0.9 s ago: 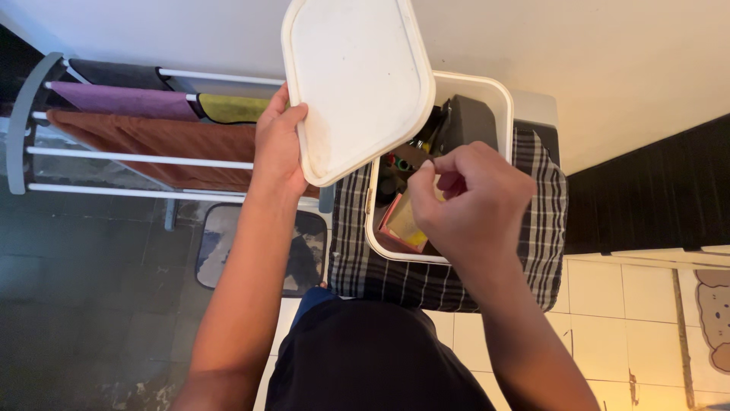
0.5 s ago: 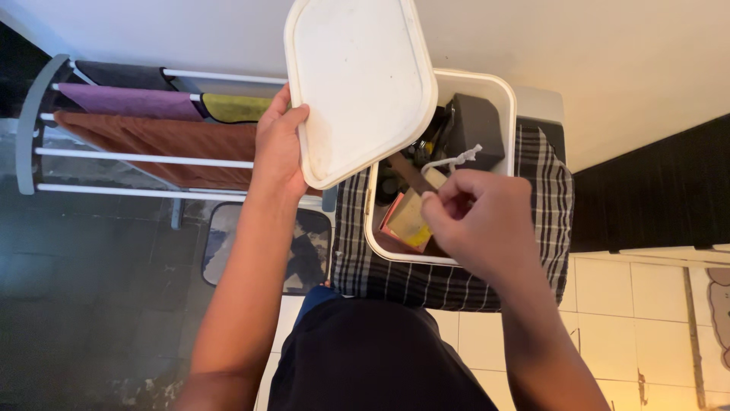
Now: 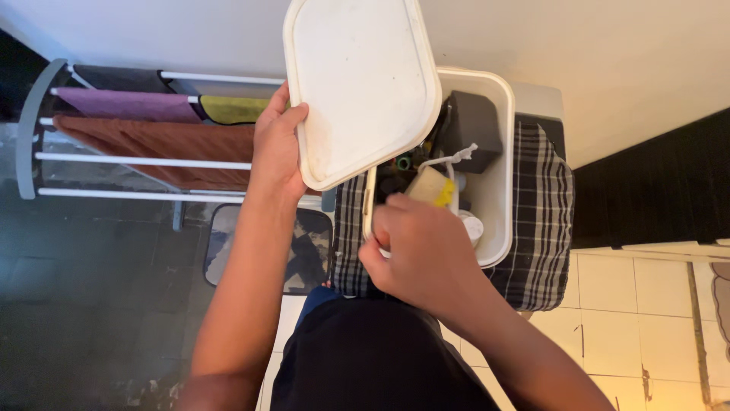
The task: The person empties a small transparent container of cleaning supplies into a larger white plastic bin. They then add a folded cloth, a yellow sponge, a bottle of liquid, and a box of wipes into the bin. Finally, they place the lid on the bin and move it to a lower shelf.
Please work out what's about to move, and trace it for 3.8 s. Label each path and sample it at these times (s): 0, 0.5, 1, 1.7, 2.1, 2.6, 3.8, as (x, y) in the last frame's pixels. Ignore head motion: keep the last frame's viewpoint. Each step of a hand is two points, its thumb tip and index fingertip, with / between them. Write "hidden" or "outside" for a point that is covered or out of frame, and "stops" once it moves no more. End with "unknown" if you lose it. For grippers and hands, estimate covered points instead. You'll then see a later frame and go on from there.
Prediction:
white plastic lid: (360, 85) (372, 94) (395, 107) (423, 141) (427, 154) (449, 166) (443, 163)
flat brown stick: (404, 198) (397, 216) (400, 223) hidden hidden hidden hidden
left hand: (304, 104)/(305, 73) (311, 112)/(313, 81) (327, 121)/(324, 89) (351, 158)/(340, 117) (363, 169)/(346, 124) (393, 183)/(374, 132) (392, 167)/(369, 177)
right hand: (372, 236)/(393, 245) (415, 251)/(425, 241) (410, 246)/(414, 237) (421, 240)/(434, 192) (512, 213)/(494, 191) (511, 203)/(521, 188) (497, 191)/(492, 193)

